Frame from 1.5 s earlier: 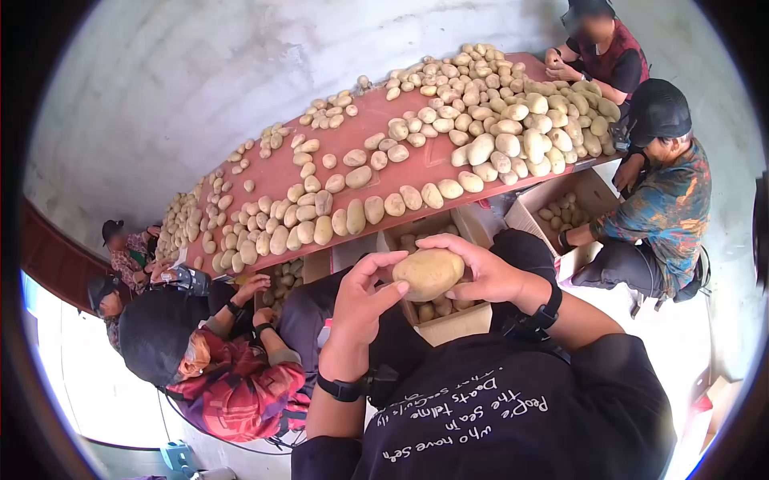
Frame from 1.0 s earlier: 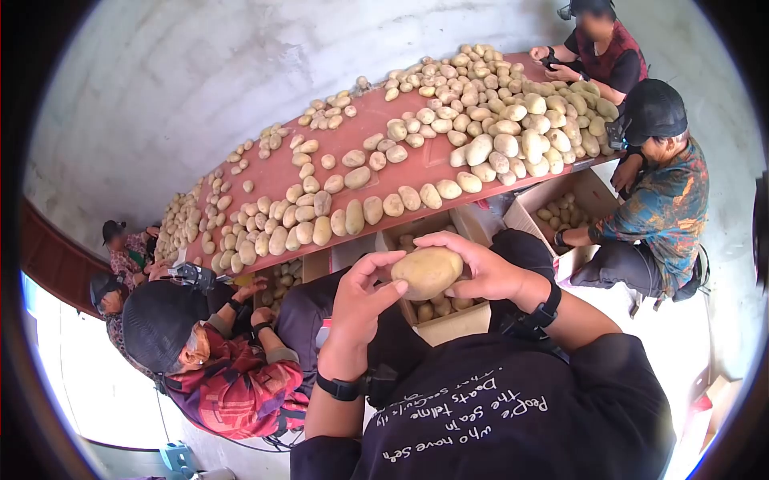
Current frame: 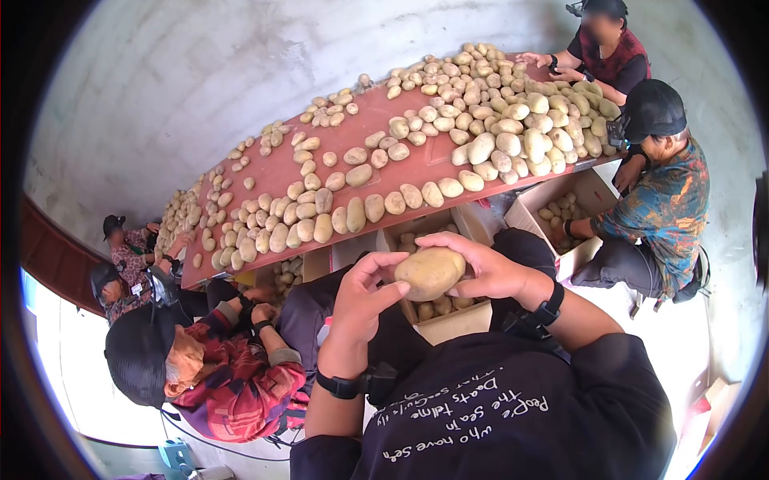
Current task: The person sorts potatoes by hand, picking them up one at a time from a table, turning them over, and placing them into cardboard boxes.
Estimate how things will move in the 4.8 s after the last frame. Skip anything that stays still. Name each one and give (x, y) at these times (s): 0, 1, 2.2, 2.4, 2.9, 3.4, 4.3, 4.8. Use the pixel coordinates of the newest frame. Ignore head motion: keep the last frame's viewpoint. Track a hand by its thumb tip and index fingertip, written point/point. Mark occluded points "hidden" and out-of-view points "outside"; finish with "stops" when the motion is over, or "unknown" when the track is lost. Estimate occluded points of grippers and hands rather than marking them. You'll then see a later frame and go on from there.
large yellow potato: (429, 272) (428, 269) (457, 280) (454, 267) hidden hidden hidden hidden
oval tan potato: (358, 175) (358, 175) (358, 175) (358, 175) (358, 175) (363, 172) (416, 267) hidden
left hand: (409, 287)/(405, 256) (408, 284)/(404, 253) (358, 259)/(366, 261) (344, 244)/(349, 242) (336, 181)/(330, 172) (366, 181)/(359, 165) (359, 193)/(359, 193) (337, 186)/(329, 170)
right hand: (454, 294)/(420, 243) (453, 288)/(419, 238) (457, 273)/(456, 279) (457, 263)/(454, 270) (409, 258)/(405, 265) (400, 259)/(401, 264) (410, 254)/(413, 260) (407, 237)/(403, 243)

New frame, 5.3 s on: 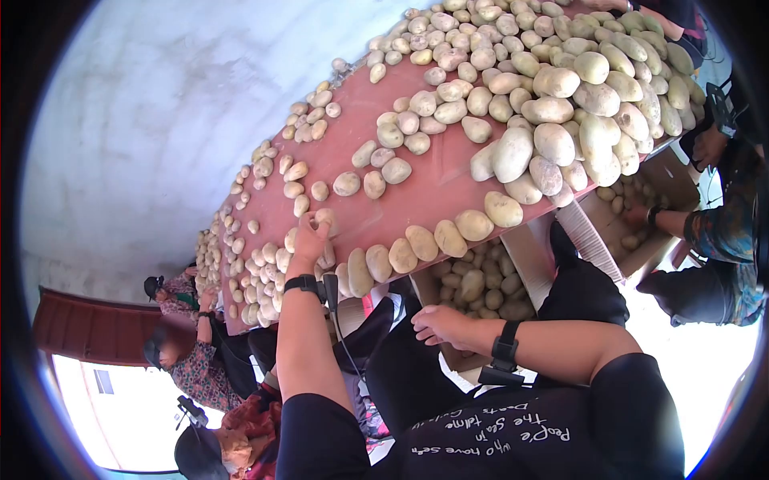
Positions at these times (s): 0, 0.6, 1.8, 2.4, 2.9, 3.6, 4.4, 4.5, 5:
small round potato: (324, 221) (435, 321) hidden hidden hidden hidden hidden hidden hidden
speckled pale potato: (346, 184) (346, 184) (336, 210) (413, 328) (458, 273) hidden hidden hidden hidden
small tan potato: (374, 184) (374, 184) (374, 184) (374, 184) (373, 183) (368, 211) hidden hidden hidden
left hand: (328, 221)/(320, 216) (388, 283)/(392, 283) (342, 206)/(330, 205) (382, 285)/(377, 293) (380, 197)/(365, 175) (358, 209)/(377, 202) (374, 307)/(392, 294) (369, 292)/(385, 278) (351, 270)/(365, 250)
right hand: (416, 319)/(413, 325) (429, 314)/(431, 313) (407, 337)/(408, 342) (402, 335)/(410, 313) (433, 306)/(439, 300) (419, 301)/(416, 308) (463, 288)/(464, 278) (452, 295)/(459, 286) (403, 266)/(407, 270)

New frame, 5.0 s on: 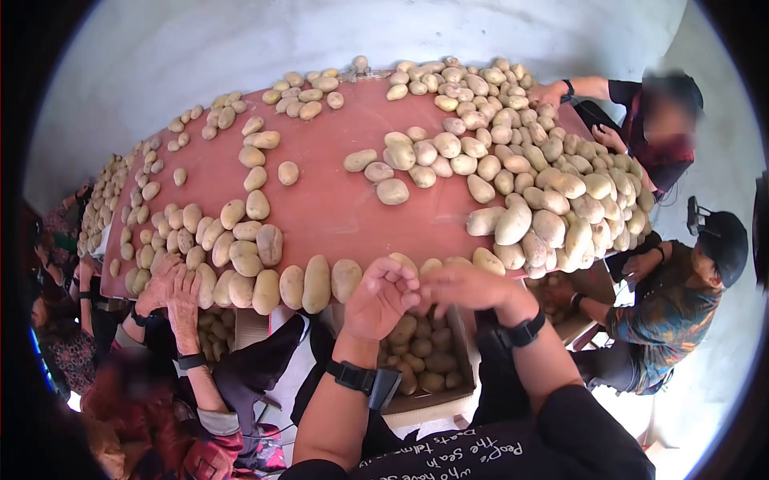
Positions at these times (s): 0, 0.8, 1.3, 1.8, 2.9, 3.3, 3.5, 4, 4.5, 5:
round pale potato: (392, 191) (393, 208) (409, 316) hidden hidden hidden hidden hidden hidden hidden
long yellow potato: (400, 154) (400, 154) (400, 154) (400, 154) (414, 260) (443, 292) (428, 323) hidden hidden hidden
small yellowish potato: (422, 175) (422, 175) (422, 175) (422, 175) (422, 175) (422, 175) (422, 175) (422, 175) (420, 180) (408, 201)
left hand: (369, 282)/(394, 263) (340, 263)/(358, 253) (403, 287)/(421, 293) (439, 316)/(435, 325) (333, 254)/(388, 256) (327, 259)/(387, 281) (309, 257)/(369, 265) (285, 263)/(326, 259) (288, 261)/(312, 251) (287, 262)/(309, 250)
right hand: (427, 293)/(418, 299) (393, 197)/(390, 205) (433, 254)/(420, 250) (422, 167)/(420, 153) (402, 247)/(393, 250) (444, 279)/(417, 287) (426, 311)/(412, 324) (400, 331)/(402, 342) (417, 200)/(406, 176) (407, 199)/(395, 194)

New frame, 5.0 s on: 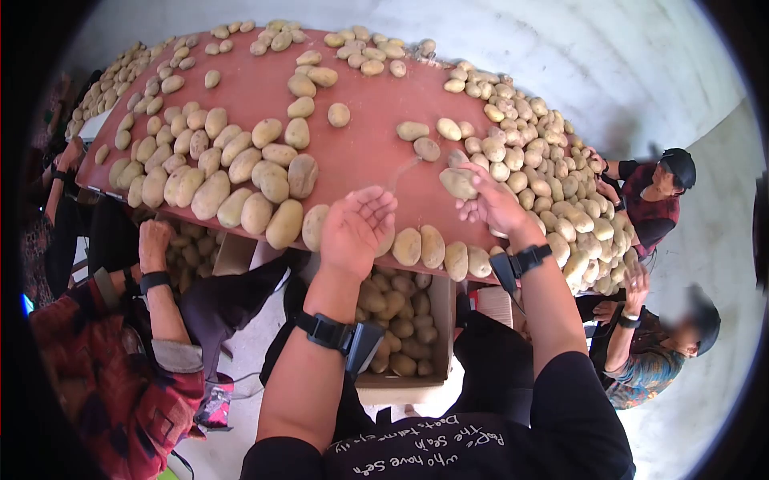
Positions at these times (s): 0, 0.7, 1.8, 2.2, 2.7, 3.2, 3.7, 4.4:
small yellowish potato: (458, 182) (420, 305) hidden hidden hidden hidden hidden hidden
pale beige potato: (458, 160) (458, 160) (432, 273) (408, 312) hidden hidden hidden hidden
pinkish speckled potato: (427, 149) (427, 149) (427, 149) (427, 149) (427, 149) (433, 164) (440, 183) (410, 351)
oblong greenish-tan potato: (412, 131) (412, 131) (412, 131) (412, 131) (412, 131) (407, 131) (424, 160) (395, 320)
left hand: (346, 194)/(376, 189) (334, 194)/(363, 188) (327, 194)/(355, 183) (321, 194)/(349, 185) (323, 191)/(350, 181) (324, 187)/(350, 177) (354, 191)/(372, 189) (394, 338)/(404, 313)
right hand: (474, 178)/(458, 171) (444, 317)/(437, 309) (457, 275)/(432, 242) (420, 315)/(406, 308) (452, 153)/(437, 155) (413, 152)/(411, 116) (424, 176)/(421, 155) (405, 325)/(382, 334)

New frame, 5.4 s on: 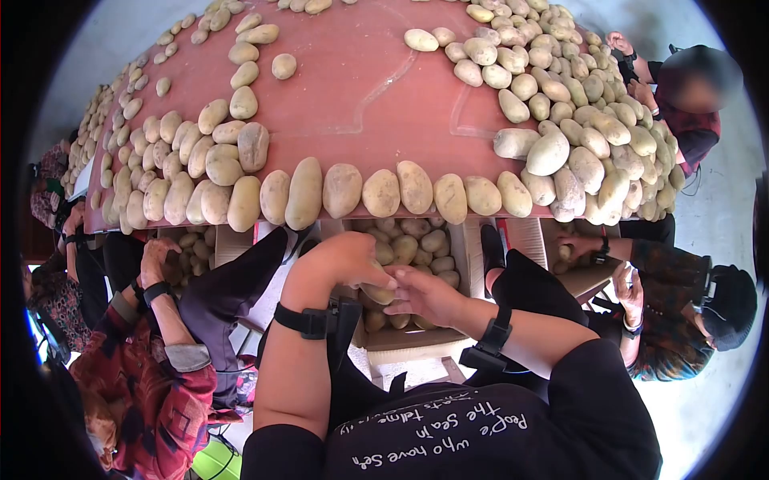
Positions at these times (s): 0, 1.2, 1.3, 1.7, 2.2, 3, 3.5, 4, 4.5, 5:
yellow potato with a slit: hidden hidden hidden hidden hidden (448, 145) (408, 214) (337, 189) (320, 186) (399, 238)
plump tan potato: hidden hidden hidden hidden hidden (489, 129) (461, 213) (426, 282) (423, 236) hidden
left hand: (388, 289)/(366, 264) (388, 271)/(381, 263) (389, 270)/(383, 263) (408, 252)/(400, 270) (411, 264)/(396, 275) (414, 260)/(427, 232) (409, 234)/(422, 198) (327, 211)/(353, 158) (309, 191)/(344, 151) (392, 264)/(415, 203)
right hand: (400, 271)/(379, 273) (400, 285)/(392, 291) (401, 281)/(392, 284) (469, 182)/(456, 180) (467, 52)/(493, 43) (526, 136)/(465, 125) (500, 230)/(430, 200) (445, 311)/(403, 273) (425, 282)/(412, 263) (416, 274)/(392, 240)

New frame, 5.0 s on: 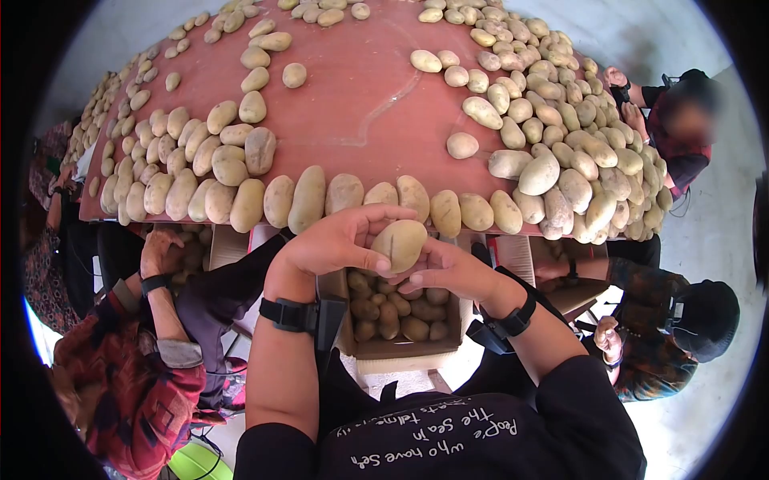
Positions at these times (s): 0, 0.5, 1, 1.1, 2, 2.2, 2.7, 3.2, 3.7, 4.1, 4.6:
yellow potato with a slit: (399, 246) (401, 286) hidden hidden hidden hidden hidden hidden hidden hidden hidden
long pale yellow potato: (482, 113) (482, 113) (482, 113) (482, 113) (473, 107) (473, 107) (458, 288) outside hidden hidden hidden
left hand: (392, 269)/(415, 215) (386, 252)/(389, 249) (354, 204)/(353, 211) (352, 204)/(351, 211) (354, 204)/(356, 210) (350, 208)/(355, 211) (403, 306)/(397, 216) outside outside unknown
right hand: (412, 281)/(390, 249) (402, 290)/(380, 269) (385, 293)/(376, 280) (382, 299)/(373, 286) (479, 121)/(479, 102) (480, 113)/(482, 102) (515, 267)/(470, 238) outside outside unknown

